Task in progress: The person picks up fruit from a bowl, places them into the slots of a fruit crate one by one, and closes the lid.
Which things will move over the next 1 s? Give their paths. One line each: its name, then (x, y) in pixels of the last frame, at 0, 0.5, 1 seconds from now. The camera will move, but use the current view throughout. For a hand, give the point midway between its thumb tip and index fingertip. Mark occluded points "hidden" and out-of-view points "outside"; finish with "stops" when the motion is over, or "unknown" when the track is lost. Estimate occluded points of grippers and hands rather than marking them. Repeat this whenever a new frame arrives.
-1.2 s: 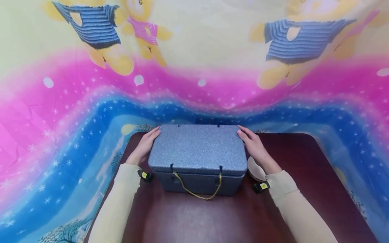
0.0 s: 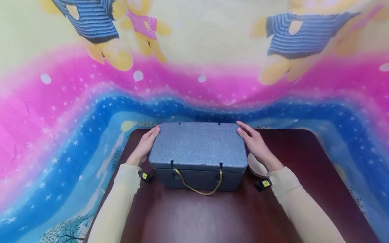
left hand: (161, 127) (154, 149) (155, 150)
right hand: (241, 127) (245, 149) (245, 152)

